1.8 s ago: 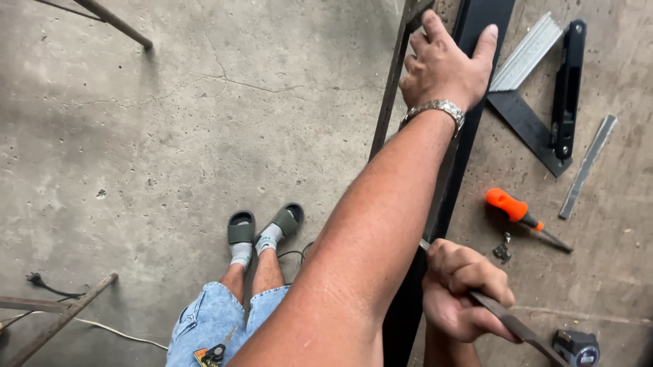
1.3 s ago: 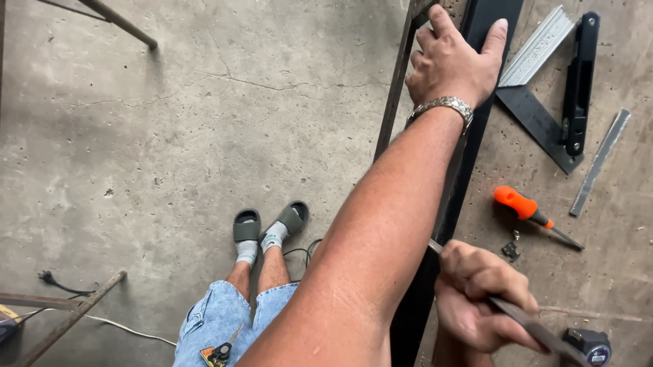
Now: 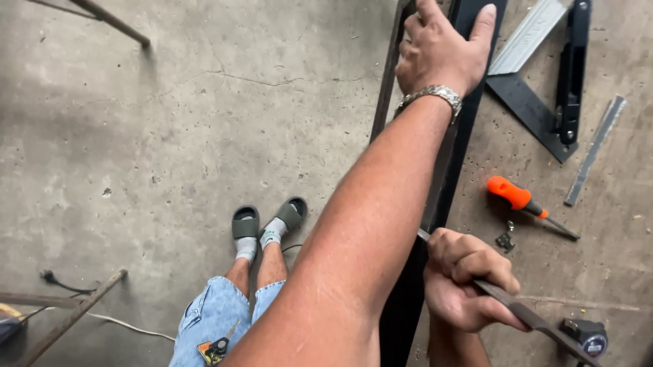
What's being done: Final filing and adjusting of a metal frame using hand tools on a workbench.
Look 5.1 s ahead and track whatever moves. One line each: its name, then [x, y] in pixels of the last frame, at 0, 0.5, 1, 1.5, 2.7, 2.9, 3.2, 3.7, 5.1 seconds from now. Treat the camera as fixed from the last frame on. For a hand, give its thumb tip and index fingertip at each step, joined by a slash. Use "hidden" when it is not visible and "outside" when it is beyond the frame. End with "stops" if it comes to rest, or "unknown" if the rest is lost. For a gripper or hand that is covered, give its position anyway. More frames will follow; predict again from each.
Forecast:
flat metal file: [505, 299] [506, 300] [491, 301] [496, 307] [495, 305] [502, 304] [509, 305] [489, 308] [488, 304]
right hand: [518, 339]/[460, 289] [521, 346]/[463, 291] [520, 344]/[461, 287] [524, 329]/[460, 285] [533, 346]/[463, 292] [549, 358]/[481, 303] [560, 346]/[483, 294] [523, 344]/[456, 293] [521, 337]/[455, 287]

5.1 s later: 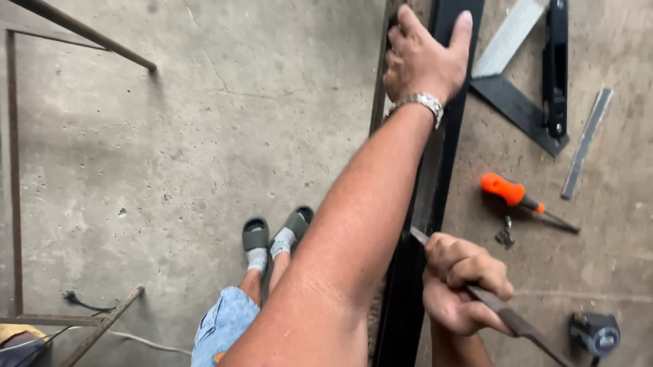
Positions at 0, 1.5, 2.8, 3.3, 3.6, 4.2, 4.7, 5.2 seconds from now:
flat metal file: [488, 299] [499, 302] stops
black flush latch handle: [556, 67] [556, 67] [556, 67] [558, 80] [497, 151] [460, 167] [434, 173] [426, 185]
left hand: [466, 19]/[403, 11] [472, 22]/[407, 15] [332, 155]/[352, 96] outside [558, 35]/[599, 18] [490, 115]/[536, 125] [447, 126]/[483, 122] [431, 144]/[462, 144]
right hand: [509, 323]/[452, 283] [542, 338]/[477, 291] [516, 254]/[518, 249] [550, 126]/[558, 124] [480, 204]/[485, 193] [416, 207]/[443, 211] [415, 218]/[436, 219] [417, 222]/[441, 229]

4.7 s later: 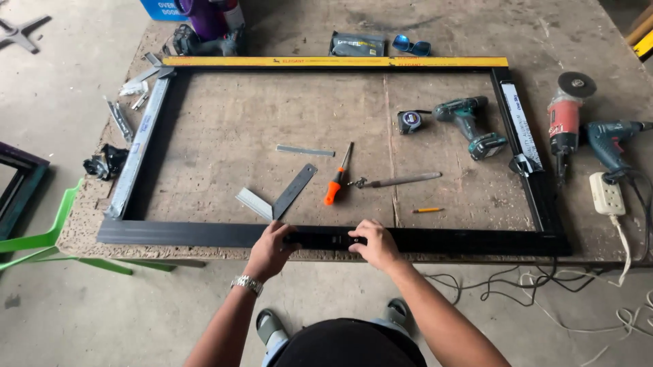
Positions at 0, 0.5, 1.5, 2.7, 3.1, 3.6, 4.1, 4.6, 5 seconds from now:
black flush latch handle: [324, 240] [331, 242] [288, 229] [289, 235] [291, 237] [293, 236] [291, 238] [295, 239] [301, 235]
left hand: [299, 245]/[296, 228] [309, 246]/[308, 229] [292, 239]/[287, 222] [293, 240]/[293, 232] [288, 241]/[292, 234] [291, 236]/[296, 230] [294, 236]/[295, 230] [298, 233]/[301, 230] [310, 226]/[314, 226]
right hand: [350, 245]/[350, 234] [352, 246]/[354, 232] [297, 241]/[299, 233] [298, 237]/[301, 237] [297, 237]/[301, 236] [301, 232]/[303, 229] [296, 231]/[298, 229] [298, 234]/[296, 231] [297, 235]/[293, 229]

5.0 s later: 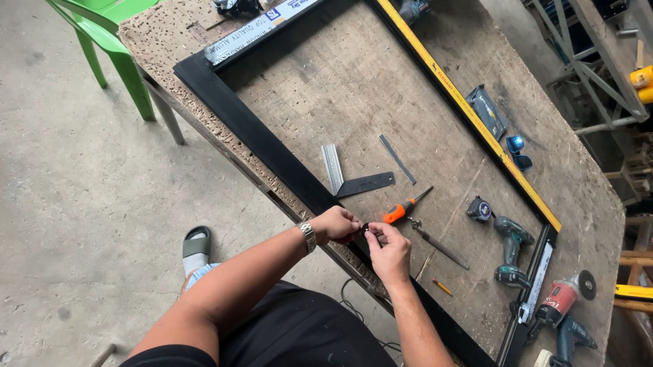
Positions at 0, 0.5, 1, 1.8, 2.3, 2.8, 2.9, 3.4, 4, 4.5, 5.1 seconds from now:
black flush latch handle: [359, 230] [358, 233] [360, 236] [361, 232] [362, 231] [369, 228] [383, 230] [458, 280] [479, 299] [490, 314] [487, 321]
left hand: [360, 224]/[361, 227] [359, 225]/[363, 227] [361, 225]/[364, 228] [365, 223]/[365, 224] [365, 221]/[365, 225] [369, 214]/[370, 216] [384, 212]/[387, 210] [469, 251]/[472, 232] [491, 271]/[501, 252] [502, 284]/[515, 258] [468, 250]/[509, 255]
right hand: [367, 233]/[369, 226] [368, 231]/[371, 234] [368, 232]/[372, 232] [367, 230]/[372, 238] [370, 225]/[374, 236] [370, 228]/[375, 213] [386, 226]/[390, 206] [471, 248]/[454, 241] [485, 266]/[470, 253] [495, 272]/[474, 254] [499, 265]/[470, 256]

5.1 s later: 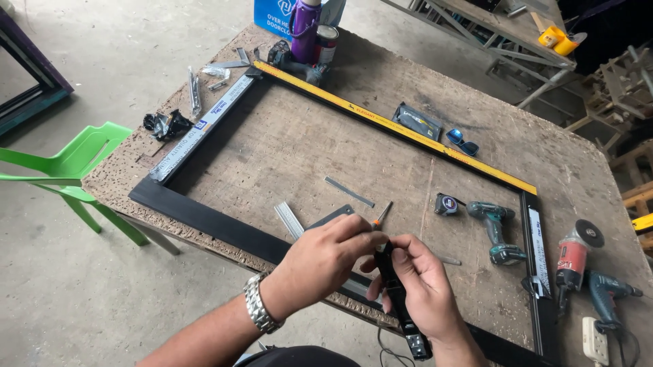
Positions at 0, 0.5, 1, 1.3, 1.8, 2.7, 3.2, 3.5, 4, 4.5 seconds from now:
black flush latch handle: [401, 301] [405, 301] [408, 289] [401, 286] [398, 274] [396, 258] [390, 255] [390, 266] [370, 265] [361, 274]
left hand: [359, 247]/[388, 238] [380, 241]/[377, 239] [376, 248]/[384, 236] [373, 247]/[375, 236] [382, 267]/[396, 263] [424, 263]/[427, 210] [426, 266]/[439, 236] [437, 278]/[444, 244] [410, 268]/[428, 231] [401, 268]/[413, 242]
right hand: [396, 249]/[378, 251] [397, 252]/[379, 243] [405, 246]/[384, 244] [395, 246]/[375, 238] [406, 280]/[397, 259] [446, 258]/[450, 243] [443, 265]/[461, 257] [446, 276]/[463, 271] [429, 256]/[436, 242] [411, 264]/[418, 261]

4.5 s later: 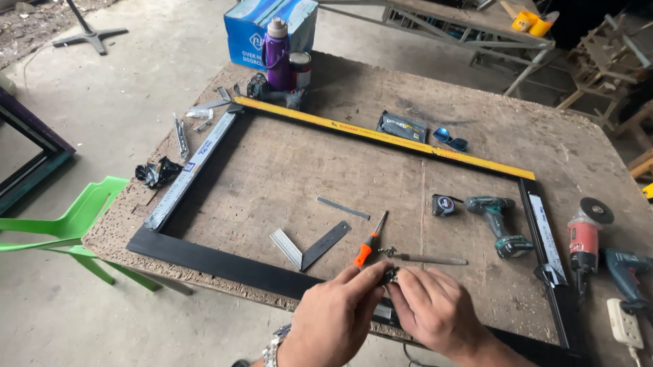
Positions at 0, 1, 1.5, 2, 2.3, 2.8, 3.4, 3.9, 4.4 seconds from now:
black flush latch handle: [342, 301] [361, 314] [324, 337] [330, 353] [278, 338] [276, 333] [280, 338] [333, 321] [331, 321]
orange-handled screwdriver: [370, 242] [370, 242] [370, 242] [370, 242] [370, 242] [370, 242] [370, 248] [448, 302] [468, 299]
left hand: [380, 290]/[389, 260] [402, 331]/[424, 305] [365, 361]/[362, 342] [376, 352]/[364, 346] [338, 321]/[308, 326] [330, 307]/[301, 330] [349, 315]/[308, 330] [370, 304]/[358, 306] [355, 320]/[366, 310]
right hand: [391, 283]/[398, 278] [425, 327]/[392, 307] unknown

